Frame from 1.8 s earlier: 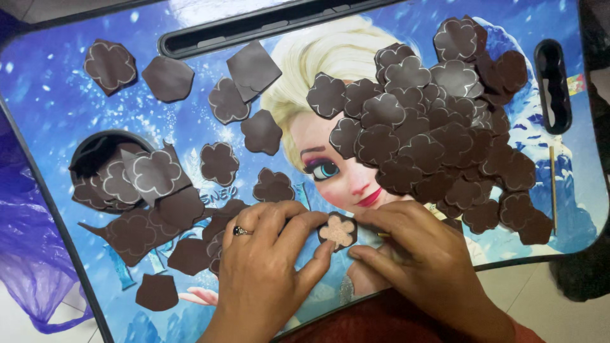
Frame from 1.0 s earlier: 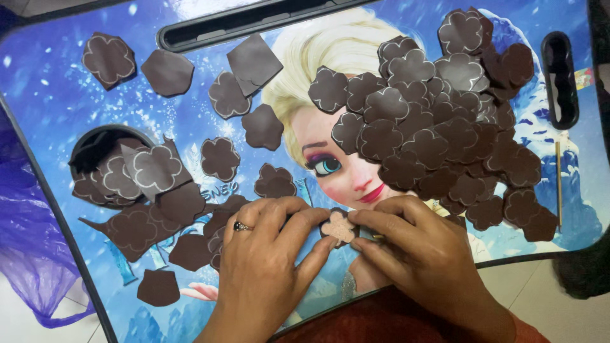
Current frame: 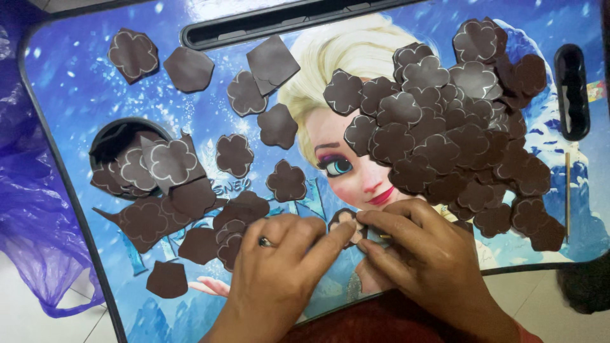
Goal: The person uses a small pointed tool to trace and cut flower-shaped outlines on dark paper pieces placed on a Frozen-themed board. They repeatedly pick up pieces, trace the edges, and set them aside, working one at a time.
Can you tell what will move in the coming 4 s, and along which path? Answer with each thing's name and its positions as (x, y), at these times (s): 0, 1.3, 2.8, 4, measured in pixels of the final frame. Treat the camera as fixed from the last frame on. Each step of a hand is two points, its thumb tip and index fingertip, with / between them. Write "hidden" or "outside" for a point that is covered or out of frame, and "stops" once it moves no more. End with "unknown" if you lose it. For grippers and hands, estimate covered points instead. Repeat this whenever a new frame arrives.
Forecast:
thin gold tracing pen: (386, 237) (374, 265) (368, 263) (364, 260)
left hand: (327, 249)/(341, 223) (348, 278)/(346, 260) (345, 279)/(348, 239) (349, 277)/(349, 249)
right hand: (361, 245)/(363, 210) (375, 265)/(366, 252) (361, 258)/(360, 252) (358, 256)/(355, 246)

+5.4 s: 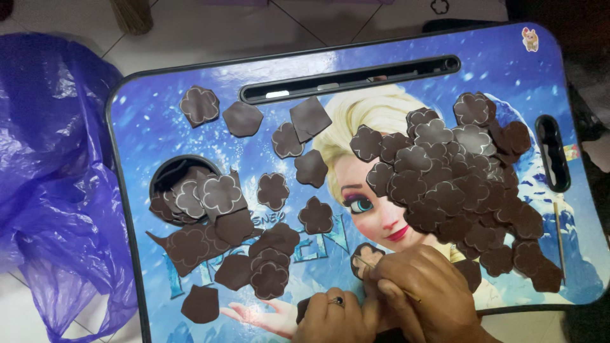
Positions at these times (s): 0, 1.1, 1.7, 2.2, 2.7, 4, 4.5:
thin gold tracing pen: (389, 278) (393, 277) (401, 272) (409, 277) (411, 273) (422, 277) (422, 274)
left hand: (365, 295)/(363, 278) (361, 293)/(362, 269) (361, 292)/(363, 269) (357, 291)/(364, 270) (359, 289)/(365, 271) (382, 294)/(370, 266) (365, 291)/(371, 266)
right hand: (385, 280)/(379, 273) (388, 274)/(388, 269) (391, 266)/(391, 260) (399, 270)/(401, 263) (401, 267)/(402, 260) (415, 275)/(418, 270) (412, 272)/(415, 267)

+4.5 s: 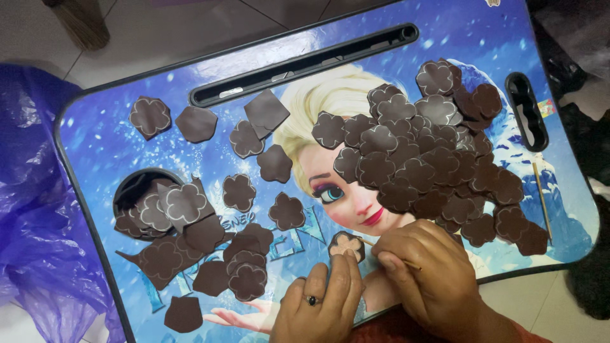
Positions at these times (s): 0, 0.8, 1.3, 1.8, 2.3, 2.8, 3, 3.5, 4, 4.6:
thin gold tracing pen: (390, 254) (392, 258) (388, 263) (395, 264) (390, 268) (385, 277) (384, 277) (387, 275) (381, 280) (382, 278)
left hand: (344, 276)/(347, 251) (342, 276)/(347, 253) (342, 278)/(346, 256) (342, 284)/(347, 254) (339, 283)/(346, 252) (333, 279)/(346, 249) stops
right hand: (381, 254)/(383, 248) (386, 255)/(386, 251) (381, 260)/(382, 257) (388, 261)/(387, 257) (381, 266)/(383, 261) (378, 273)/(381, 270) (374, 274)/(375, 269) (380, 270)/(383, 269) (371, 274)/(373, 270) (373, 273)/(373, 271)

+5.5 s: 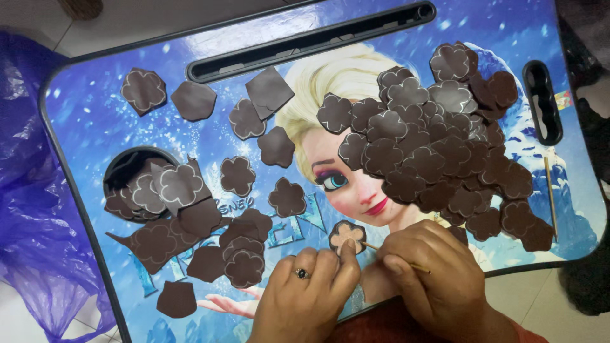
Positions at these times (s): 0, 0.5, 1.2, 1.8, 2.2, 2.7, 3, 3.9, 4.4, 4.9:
thin gold tracing pen: (394, 256) (396, 265) (402, 260) (403, 245) (374, 272) (373, 269) (370, 266) (372, 252) (365, 238) (366, 248)
left hand: (340, 272)/(345, 249) (339, 275)/(346, 247) (339, 272)/(345, 249) (352, 273)/(345, 250) (353, 280)/(343, 281) (352, 283)/(344, 283) (351, 282)/(346, 281) (344, 274)/(344, 247) (348, 263)/(324, 224) (347, 262)/(330, 226)
right hand: (387, 254)/(388, 250) (386, 259)/(389, 256) (394, 255)/(395, 254) (398, 241)/(393, 238) (364, 270)/(362, 261) (364, 268)/(361, 261) (360, 262)/(358, 255) (366, 251)/(365, 244) (357, 252)/(361, 222) (352, 254)/(363, 233)

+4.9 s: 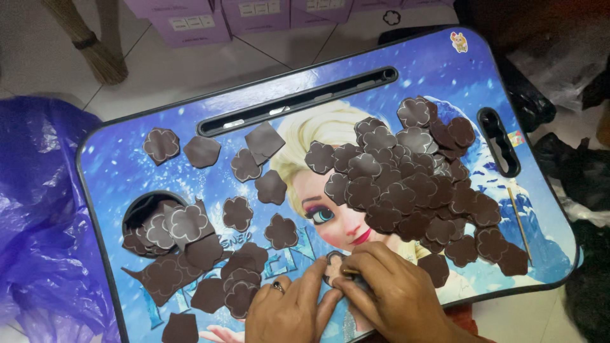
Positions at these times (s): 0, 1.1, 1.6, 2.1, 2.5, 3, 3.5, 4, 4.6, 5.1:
small beige flower template: (335, 270) (388, 268) hidden hidden hidden hidden hidden hidden hidden hidden
thin gold tracing pen: (351, 277) (402, 277) (352, 333) hidden hidden hidden (340, 267) hidden hidden (355, 262)
rounded dark brown piece: (336, 268) (341, 266) (344, 268) (375, 291) (394, 263) (415, 231) stops
angular dark brown piece with flower outline: (191, 223) (191, 223) (191, 223) (191, 223) (191, 223) (191, 223) (191, 223) (191, 223) (189, 208) (186, 203)
left hand: (337, 292)/(320, 258) (343, 295)/(318, 253) (342, 282)/(332, 255) (366, 288)/(365, 283) (428, 230)/(427, 224) (164, 228)/(153, 215) (159, 249)/(136, 230) (190, 241)/(170, 215) (160, 236)/(150, 214) (163, 230)/(158, 212)
right hand: (339, 283)/(348, 263) (382, 284)/(389, 263) (352, 333)/(348, 314) (366, 327)/(368, 315) (357, 328)/(354, 313) (344, 296)/(350, 270) (320, 267)/(342, 259) (334, 249)/(352, 244) (337, 249)/(352, 239) (333, 254)/(345, 237)

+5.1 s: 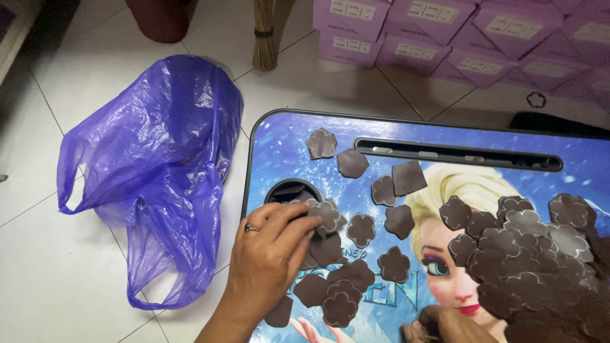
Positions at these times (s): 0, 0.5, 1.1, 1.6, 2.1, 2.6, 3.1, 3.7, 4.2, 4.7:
small beige flower template: hidden hidden outside outside outside outside outside (455, 341) stops
thin gold tracing pen: (431, 337) outside outside outside outside outside outside outside outside outside
angular dark brown piece with flower outline: (327, 217) (359, 247) outside outside outside (446, 341) (440, 337) stops
left hand: (308, 234)/(314, 218) (348, 273)/(343, 232) outside outside outside outside/(437, 333) outside/(428, 340) outside/(433, 329) stops
right hand: (408, 317)/(427, 306) outside/(419, 329) outside outside outside outside outside/(468, 338) outside outside/(473, 336) outside/(471, 336)

